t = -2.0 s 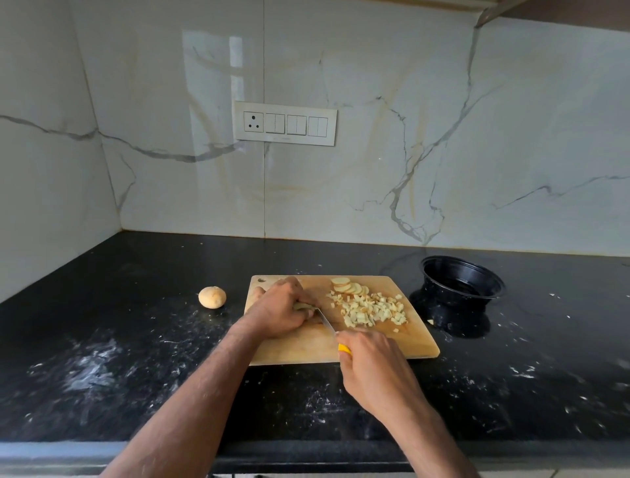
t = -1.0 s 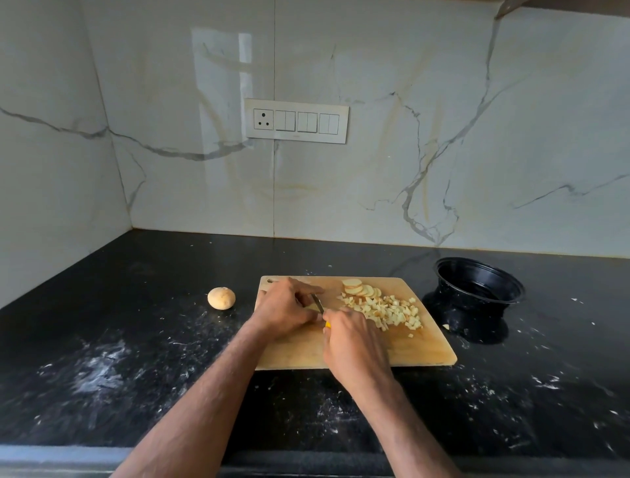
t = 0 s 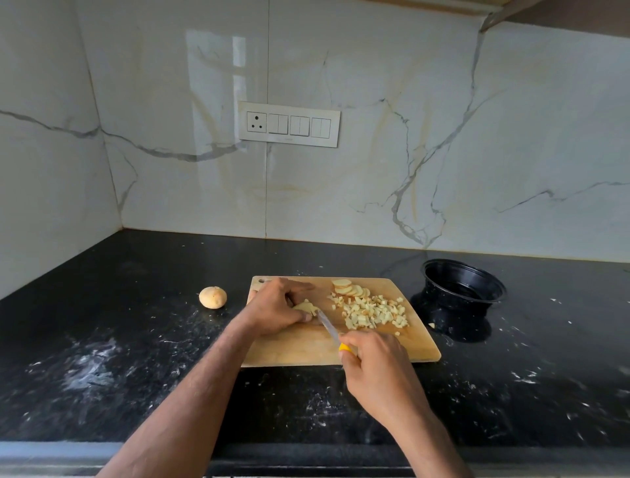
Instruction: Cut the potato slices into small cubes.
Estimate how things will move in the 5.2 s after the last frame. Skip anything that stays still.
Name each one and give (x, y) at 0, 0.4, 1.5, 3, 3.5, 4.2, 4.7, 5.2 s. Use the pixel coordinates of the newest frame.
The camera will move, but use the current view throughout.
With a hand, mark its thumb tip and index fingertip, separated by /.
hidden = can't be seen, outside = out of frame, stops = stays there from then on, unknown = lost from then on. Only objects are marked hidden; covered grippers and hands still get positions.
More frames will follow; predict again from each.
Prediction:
small knife with yellow handle: (339, 341) (317, 316) (322, 337) (333, 328) (339, 326) (332, 319) (322, 317) (340, 340)
left hand: (311, 314)/(315, 284) (307, 318)/(302, 278) (306, 318)/(312, 305) (315, 312)/(321, 299) (319, 312)/(316, 305) (317, 308)/(313, 303) (307, 309)/(314, 311) (306, 312)/(311, 314)
right hand: (341, 345)/(337, 334) (315, 319)/(315, 306) (328, 346)/(318, 339) (330, 330)/(329, 315) (335, 332)/(335, 317) (327, 323)/(327, 310) (323, 324)/(320, 312) (343, 347)/(336, 347)

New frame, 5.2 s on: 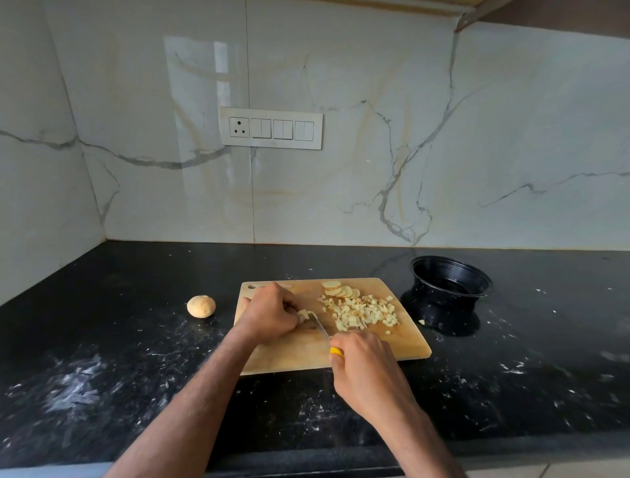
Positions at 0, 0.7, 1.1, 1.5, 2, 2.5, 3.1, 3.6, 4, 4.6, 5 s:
small knife with yellow handle: (331, 342) (309, 317) (313, 327) (329, 327) (307, 318) (308, 328) (311, 329) (333, 327) (339, 327) (318, 312) (318, 319)
pale potato slice: (303, 315) (299, 313) (300, 315) (302, 315) (297, 312) (299, 314) (289, 302) (292, 305) (294, 306) (270, 303) (284, 307)
left hand: (297, 315)/(302, 317) (295, 316)/(302, 313) (298, 316)/(302, 312) (298, 316)/(300, 312) (293, 312)/(298, 312) (294, 309)/(297, 312) (283, 299)/(291, 304) (286, 299)/(290, 303) (294, 302)/(295, 306) (263, 302)/(269, 296) (287, 309)/(279, 303)
right hand: (334, 349)/(327, 350) (306, 322)/(307, 314) (315, 334)/(310, 331) (333, 331)/(327, 337) (304, 323)/(305, 311) (310, 334)/(304, 331) (310, 332)/(307, 321) (333, 330)/(330, 319) (341, 326)/(338, 314) (322, 315)/(318, 315) (318, 322)/(316, 314)

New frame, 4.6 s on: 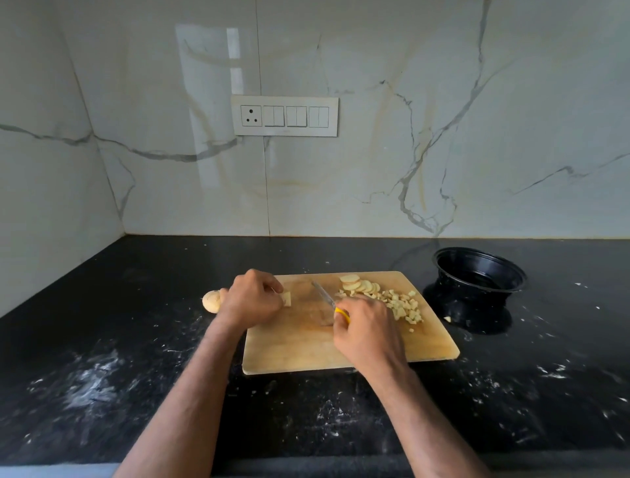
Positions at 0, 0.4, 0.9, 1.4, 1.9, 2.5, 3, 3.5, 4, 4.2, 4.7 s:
small knife with yellow handle: (336, 309) (335, 316) (332, 313) (333, 313) (332, 313) (342, 333) (357, 347) (333, 316) (329, 315) (329, 317) (354, 347)
pale potato slice: (285, 299) (299, 303) (318, 307) stops
left hand: (278, 298)/(284, 292) (303, 305)/(295, 299) (320, 311)/(310, 312) (320, 307)/(319, 299) (315, 307)/(322, 296) (322, 304)/(319, 294) (325, 307)/(333, 293) (317, 314)/(319, 293) (312, 310)/(321, 287) (312, 310)/(321, 289) (316, 310)/(321, 292)
right hand: (340, 313)/(336, 312) (335, 320)/(333, 311) (332, 317)/(331, 307) (331, 315)/(331, 304) (333, 318)/(331, 307) (342, 336)/(335, 329) (359, 348)/(354, 346) (332, 316)/(331, 306) (330, 316)/(327, 306) (334, 322)/(327, 313) (359, 351)/(355, 351)

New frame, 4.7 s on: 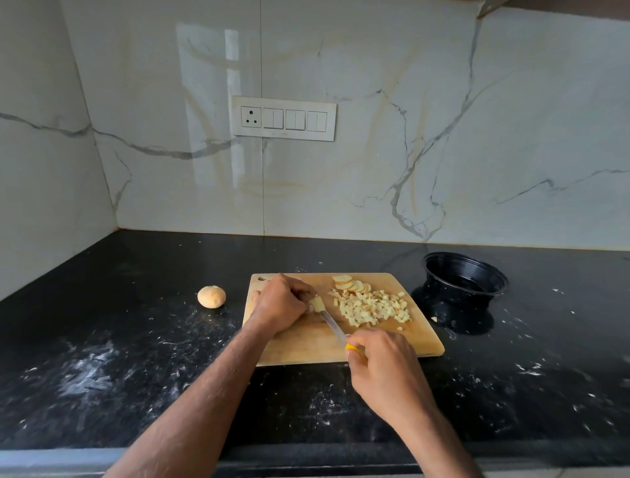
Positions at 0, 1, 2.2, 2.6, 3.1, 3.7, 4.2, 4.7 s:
small knife with yellow handle: (345, 342) (324, 320) (352, 313) (349, 315) (342, 324) (336, 329) (330, 317) (322, 316)
left hand: (309, 307)/(315, 290) (308, 305)/(306, 297) (329, 299)/(320, 295) (320, 308)/(323, 302) (319, 311)/(306, 303) (314, 313)/(311, 304) stops
right hand: (351, 346)/(347, 345) (321, 322)/(320, 309) (350, 321)/(349, 309) (348, 323)/(347, 312) (339, 328)/(337, 316) (334, 334)/(331, 320) (327, 321)/(325, 311) (319, 318)/(318, 310)

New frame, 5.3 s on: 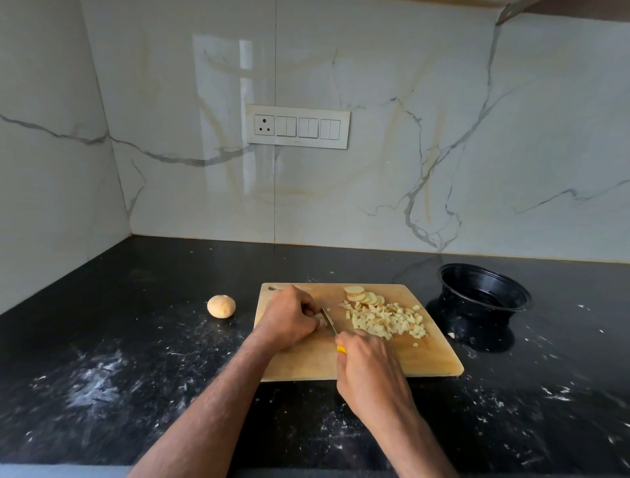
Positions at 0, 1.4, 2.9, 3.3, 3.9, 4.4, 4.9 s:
small knife with yellow handle: (338, 339) (332, 336) (343, 354) (324, 336) (362, 333) (394, 304) (386, 308)
left hand: (318, 320)/(320, 316) (318, 319)/(320, 313) (314, 316)/(315, 313) (302, 293)/(306, 297) (318, 306)/(323, 307) (346, 296)/(351, 292) (352, 285)/(360, 283)
right hand: (342, 345)/(332, 337) (336, 340)/(326, 333) (346, 358)/(338, 353) (323, 340)/(317, 326) (361, 338)/(358, 325) (395, 313)/(394, 301) (389, 316)/(388, 309)

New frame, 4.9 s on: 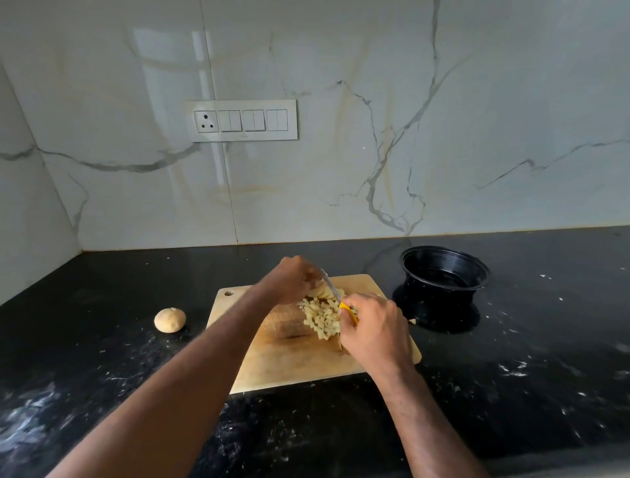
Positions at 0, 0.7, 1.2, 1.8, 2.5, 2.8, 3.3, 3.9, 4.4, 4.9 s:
small knife with yellow handle: (341, 303) (320, 314) (314, 320) (304, 335) (301, 338) (296, 332) (299, 340) (298, 326) (288, 334) (287, 332)
round potato slice: (314, 284) (274, 311) (267, 324) (269, 321) (268, 319) (267, 323) (263, 322) (267, 322) stops
left hand: (311, 281)/(319, 278) (259, 297)/(276, 288) (272, 320)/(267, 313) (278, 324)/(263, 321) (272, 326)/(266, 321) (270, 328)/(264, 322) (267, 328)/(261, 322) (274, 328)/(263, 321) (274, 324)/(266, 318) (272, 323)/(269, 316)
right hand: (344, 310)/(342, 303) (325, 322)/(321, 313) (319, 328)/(315, 314) (306, 338)/(308, 331) (302, 338)/(300, 340) (297, 329)/(290, 334) (301, 337)/(295, 342) (292, 333)/(297, 315) (284, 339)/(284, 316) (286, 337)/(281, 316)

